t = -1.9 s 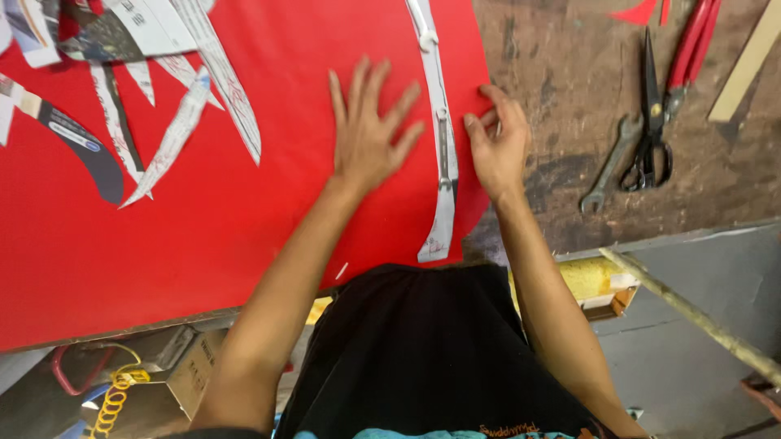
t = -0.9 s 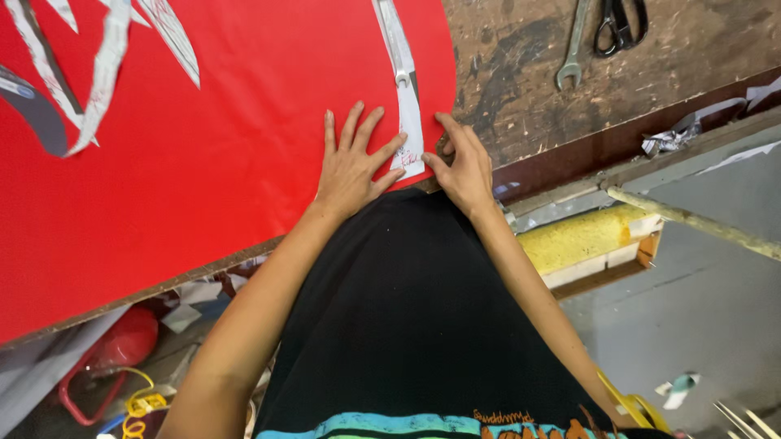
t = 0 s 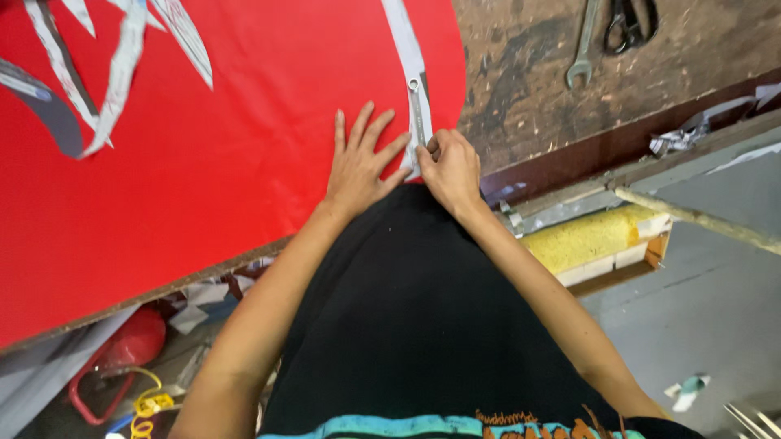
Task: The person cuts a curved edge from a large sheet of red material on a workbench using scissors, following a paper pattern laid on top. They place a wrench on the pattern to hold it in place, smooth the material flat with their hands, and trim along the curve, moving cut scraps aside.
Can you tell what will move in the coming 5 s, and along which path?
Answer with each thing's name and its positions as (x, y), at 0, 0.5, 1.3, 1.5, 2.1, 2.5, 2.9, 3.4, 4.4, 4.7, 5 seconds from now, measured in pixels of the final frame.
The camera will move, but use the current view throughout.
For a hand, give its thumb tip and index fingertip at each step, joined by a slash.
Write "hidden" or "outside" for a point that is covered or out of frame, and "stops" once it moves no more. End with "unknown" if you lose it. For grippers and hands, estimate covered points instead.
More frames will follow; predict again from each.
black tailor scissors: (627, 19) (627, 19) (627, 19) (627, 19) (627, 19) (627, 19) (627, 19) (627, 19) (627, 19) (627, 19) (620, 56)
white marking pencil: hidden hidden (498, 158) (499, 159) (551, 90) outside outside outside hidden hidden hidden
left hand: (408, 170)/(408, 134) (407, 173)/(408, 137) (401, 166)/(405, 135) (397, 160)/(399, 129) (383, 144)/(380, 122) (382, 148)/(352, 113) (397, 173)/(359, 137) (293, 127)/(283, 112) (373, 153)/(380, 112) (393, 180)/(400, 105) (397, 181)/(402, 100)
right hand: (419, 149)/(434, 153) (428, 145)/(433, 149) (476, 116)/(476, 121) (482, 116)/(479, 118) (524, 41)/(519, 40) outside outside outside (459, 111)/(465, 98) (573, 81)/(626, 43) unknown

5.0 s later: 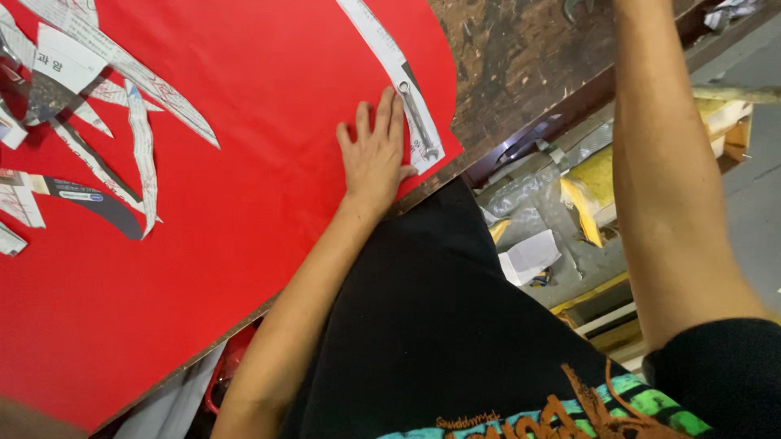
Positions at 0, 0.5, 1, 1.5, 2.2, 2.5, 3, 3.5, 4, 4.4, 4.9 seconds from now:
black tailor scissors: outside (630, 8) (506, 222) (476, 217) (474, 207) (473, 198) (472, 187) (471, 179) (469, 166) (465, 148) (466, 140)

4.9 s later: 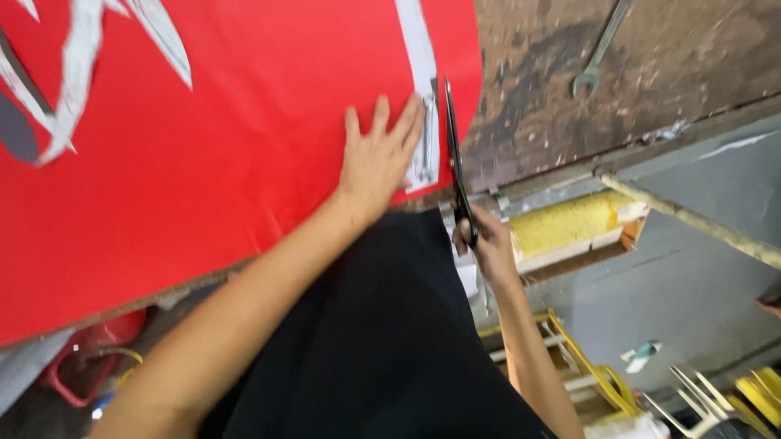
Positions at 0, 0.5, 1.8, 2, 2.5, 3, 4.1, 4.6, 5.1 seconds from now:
black tailor scissors: (456, 171) (462, 148) (465, 109) (462, 96) (459, 88) (454, 64) (444, 34) (441, 2) outside
left hand: (401, 188)/(419, 108) (401, 185)/(419, 108) (407, 162)/(421, 113) (403, 160)/(422, 112) (401, 169)/(422, 118) (405, 171)/(422, 120) outside outside outside
right hand: (460, 220)/(454, 202) (468, 205)/(459, 188) (475, 162)/(467, 149) (475, 155)/(466, 143) (472, 144)/(463, 131) (467, 125)/(459, 112) (455, 95)/(450, 84) (453, 72)/(446, 63) (453, 50)/(448, 45)

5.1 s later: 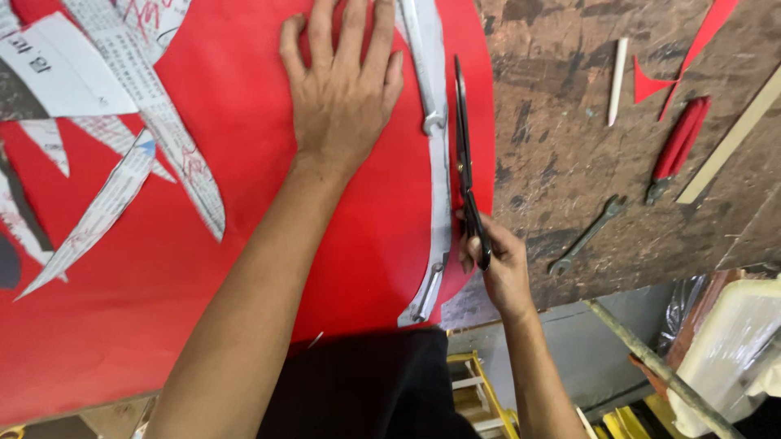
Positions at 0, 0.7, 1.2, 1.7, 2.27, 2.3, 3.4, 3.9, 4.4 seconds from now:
black tailor scissors: (465, 171) (471, 140) (476, 123) (492, 104) (508, 74) (508, 72) (525, 8) outside outside
left hand: (384, 58)/(377, 2) (391, 60)/(378, 9) (396, 57)/(378, 9) (390, 62)/(378, 9) (397, 65)/(378, 10) (397, 66)/(378, 11) (399, 68)/(384, 9) stops
right hand: (469, 237)/(461, 215) (483, 214)/(471, 192) (488, 197)/(478, 174) (515, 173)/(503, 150) (549, 142)/(531, 120) (550, 140)/(532, 119) (604, 53)/(574, 25) (624, 7)/outside outside

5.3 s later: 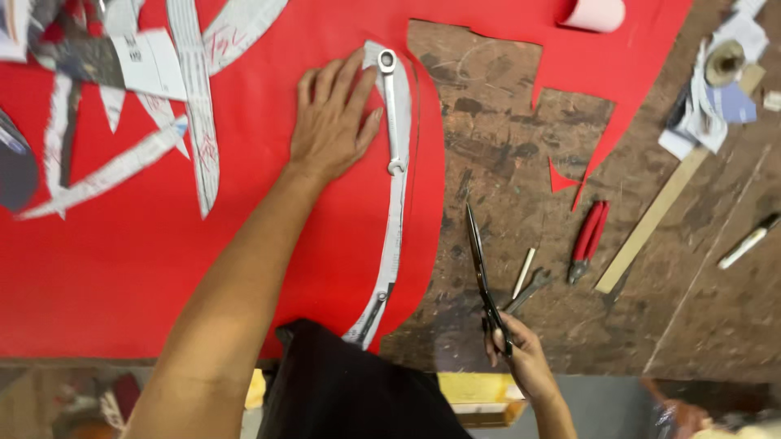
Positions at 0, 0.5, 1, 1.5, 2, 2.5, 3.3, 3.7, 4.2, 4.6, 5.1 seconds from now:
black tailor scissors: (483, 287) (519, 345) (496, 359) (499, 186) (499, 92) (480, 80) (528, 107) (532, 243) (523, 295) (439, 302) (396, 363)
white marking pencil: (524, 272) (524, 272) (593, 193) (581, 61) (581, 61) (581, 61) (581, 61) (581, 61) hidden hidden hidden
curved red scrap strip: (423, 213) (423, 213) (423, 213) (422, 252) (429, 237) (432, 232) (429, 193) (452, 197) (306, 367) (8, 391) hidden
left hand: (377, 112)/(368, 68) (472, 302)/(507, 293) (552, 184)/(572, 171) (464, 149)/(478, 104) (442, 158)/(481, 113) (455, 151)/(473, 127) (463, 216)/(502, 194) (448, 257)/(480, 232) (262, 374)/(290, 345) outside (289, 302)/(303, 293)
right hand: (495, 330)/(486, 319) (507, 392)/(491, 364) (488, 400)/(475, 376) (526, 231)/(513, 225) (550, 118)/(533, 111) (535, 104)/(513, 94) (554, 160)/(531, 148) (549, 306)/(520, 279) (527, 358)/(508, 329) (445, 353)/(431, 330) (388, 418)/(380, 391)

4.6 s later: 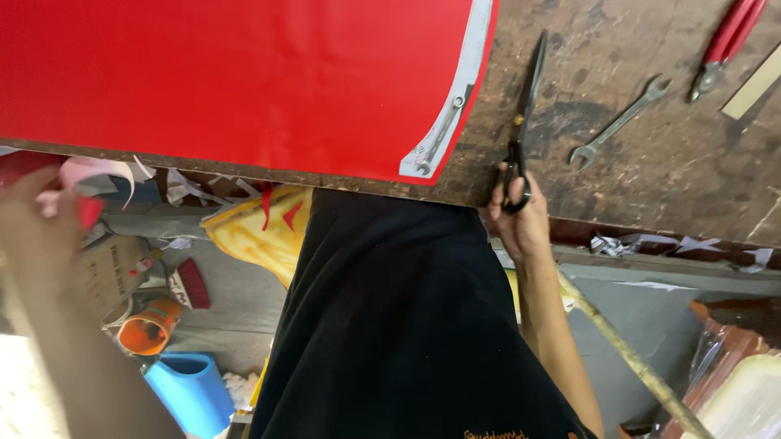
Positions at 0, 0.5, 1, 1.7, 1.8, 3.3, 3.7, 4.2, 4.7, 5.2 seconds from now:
black tailor scissors: (520, 126) (462, 200) (378, 256) (376, 245) (375, 242) (374, 233) (359, 237) (334, 208) (324, 207) (333, 206)
left hand: (80, 190)/(71, 172) (354, 107)/(369, 93) (396, 136)/(431, 109) (390, 132)/(434, 119) (390, 132)/(433, 119) (389, 132)/(433, 119) (414, 127)/(445, 112) (425, 131)/(445, 106) stops
right hand: (523, 180)/(504, 166) (452, 251)/(442, 232) (367, 296)/(369, 279) (363, 287)/(370, 263) (363, 285)/(369, 263) (360, 278)/(367, 257) (349, 281)/(349, 262) (298, 241)/(304, 227) (289, 231)/(295, 215) (298, 233)/(305, 217)

